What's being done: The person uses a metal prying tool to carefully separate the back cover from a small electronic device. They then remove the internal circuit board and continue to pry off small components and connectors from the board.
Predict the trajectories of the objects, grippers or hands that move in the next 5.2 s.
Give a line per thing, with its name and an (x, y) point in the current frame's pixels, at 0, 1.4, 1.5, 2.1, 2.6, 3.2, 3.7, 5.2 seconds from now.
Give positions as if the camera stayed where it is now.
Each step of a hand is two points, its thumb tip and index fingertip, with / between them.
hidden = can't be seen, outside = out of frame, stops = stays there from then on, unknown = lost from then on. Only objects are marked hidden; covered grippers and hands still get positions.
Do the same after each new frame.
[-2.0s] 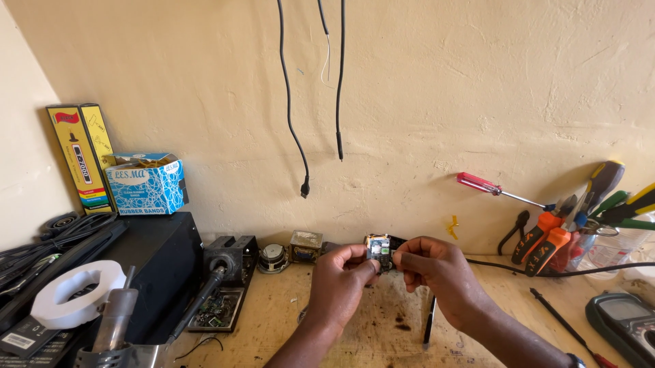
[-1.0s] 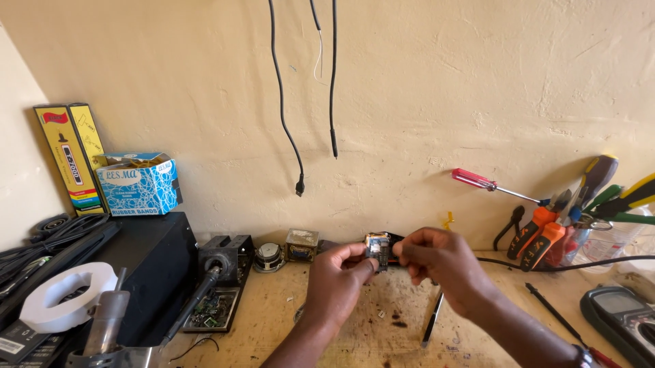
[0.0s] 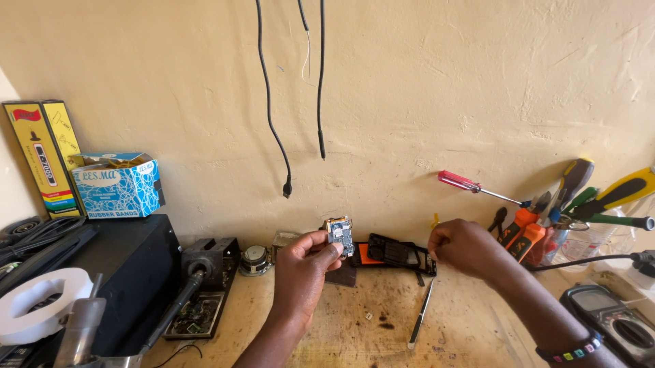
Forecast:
small circuit board with attached parts: (341, 236) (369, 256) (369, 260) stops
left hand: (338, 246)/(334, 230) (369, 264)/(371, 253) (371, 267)/(373, 256) (371, 273)/(376, 261) (372, 271)/(374, 263) (372, 272)/(376, 264) (371, 273)/(379, 264) (367, 269)/(371, 256)
right hand: (442, 249)/(432, 259) (370, 254)/(377, 256) (371, 256)/(380, 259) (371, 252)/(376, 254) (377, 243)/(375, 247) (377, 246)/(376, 251) (379, 245)/(380, 253) (443, 248)/(446, 256)

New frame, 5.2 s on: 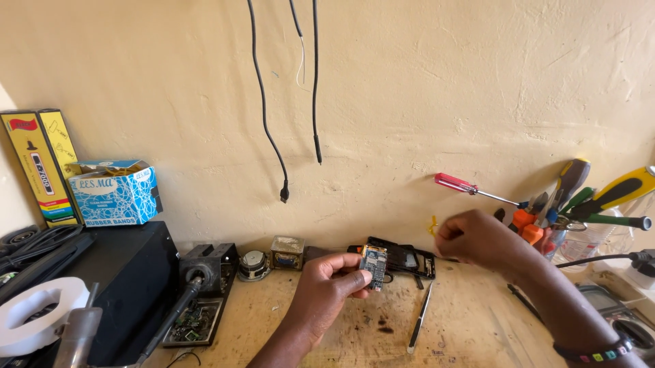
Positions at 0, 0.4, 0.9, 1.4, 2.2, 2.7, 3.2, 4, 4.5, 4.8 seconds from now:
small circuit board with attached parts: (374, 266) (366, 259) (356, 249) (355, 250) (360, 258) (354, 256) stops
metal tweezers (prying tool): (421, 317) (421, 317) (421, 317) (421, 317) (421, 317) (421, 317) (421, 317) (394, 263) (407, 247) (408, 258)
left hand: (368, 272)/(371, 259) (362, 268)/(363, 253) (353, 257)/(354, 242) (353, 258)/(357, 244) (351, 251)/(364, 252) (345, 249)/(357, 246) (347, 251)/(357, 247) (350, 249)/(359, 247) (352, 250)/(359, 245) (353, 250)/(359, 250)
right hand: (443, 250)/(446, 258) (467, 256)/(457, 270) (375, 310)/(372, 308) (382, 298)/(382, 305) (394, 252)/(387, 250) (380, 299)/(371, 303) (375, 306)/(370, 310) (404, 270)/(406, 274) (393, 257)/(401, 246) (385, 262)/(391, 251)

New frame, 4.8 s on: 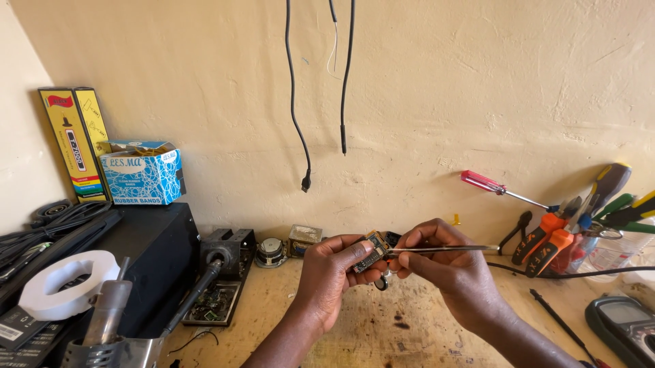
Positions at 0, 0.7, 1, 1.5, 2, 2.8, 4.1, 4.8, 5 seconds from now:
metal tweezers (prying tool): (442, 248) (436, 260) (435, 260) (436, 262) (437, 272) (439, 283) (441, 272) (442, 263) (441, 265)
right hand: (403, 257)/(409, 247) (392, 267)/(394, 259) (390, 268)/(395, 260) (391, 271)/(394, 263) (391, 272)/(390, 268) (395, 271)/(387, 267) (395, 268)/(390, 260) (402, 260)/(394, 255) (399, 261)/(391, 257)

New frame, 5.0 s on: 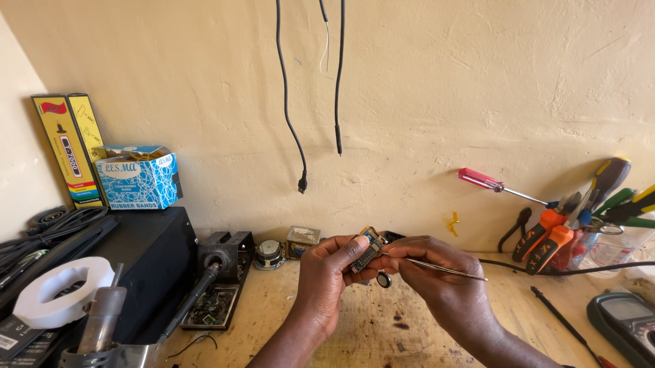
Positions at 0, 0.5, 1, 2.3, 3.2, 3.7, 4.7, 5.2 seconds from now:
metal tweezers (prying tool): (434, 267) (430, 277) (434, 275) (425, 282) (437, 249) stops
right hand: (397, 262)/(389, 258) (395, 264)/(385, 259) (397, 262)/(387, 260) (382, 268)/(382, 264) (404, 253)/(404, 244) (404, 252)/(404, 244) (403, 252)/(393, 244) (404, 252)/(396, 243)

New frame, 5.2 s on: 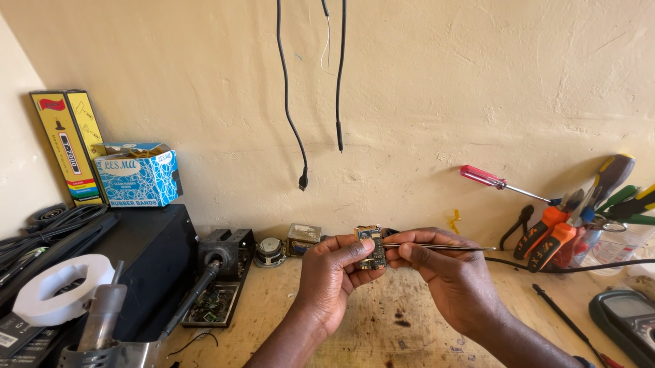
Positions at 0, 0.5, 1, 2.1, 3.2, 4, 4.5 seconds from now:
small circuit board with attached parts: (370, 247) (372, 248) (372, 248) (373, 248) (356, 239) (362, 242) (370, 248)
metal tweezers (prying tool): (438, 247) (438, 247) (438, 245) (438, 243) (393, 291) (401, 301) (401, 301)
left hand: (371, 242)/(368, 245) (372, 243)/(366, 246) (372, 242)/(366, 247) (373, 244)/(363, 246) (358, 234)/(357, 236) (362, 234)/(365, 236) (371, 245)/(371, 241)
right hand: (404, 249)/(396, 240) (402, 250)/(397, 241) (403, 249)/(401, 241) (407, 247)/(406, 243) (418, 305)/(409, 299) (404, 317)/(402, 326) (396, 254)/(394, 255)

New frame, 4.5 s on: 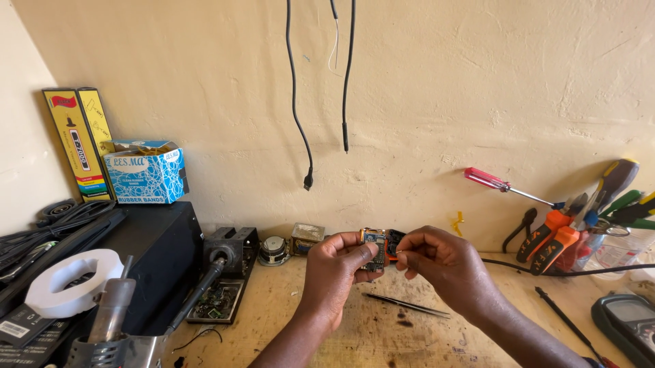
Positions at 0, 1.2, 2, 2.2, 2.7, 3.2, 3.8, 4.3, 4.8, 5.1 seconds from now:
small circuit board with attached parts: (374, 249) (370, 253) (379, 261) (384, 263) (382, 262) (383, 264) (384, 266) (383, 261) stops
left hand: (375, 247)/(375, 242) (377, 250)/(383, 239) (384, 259)/(391, 240) (380, 242)/(392, 241) (377, 241)/(393, 241) (378, 241)/(394, 241) (381, 247)/(396, 238) (379, 244)/(394, 236) (375, 240)/(390, 236) (374, 240)/(391, 233)
right hand: (399, 256)/(397, 257) (412, 238)/(405, 245) (395, 266)/(387, 262) (394, 264)/(387, 261) (393, 262)/(387, 261) (390, 263)/(386, 266) (390, 263)/(384, 267) (392, 267)/(379, 265) (389, 267)/(375, 258) (389, 265)/(385, 262)

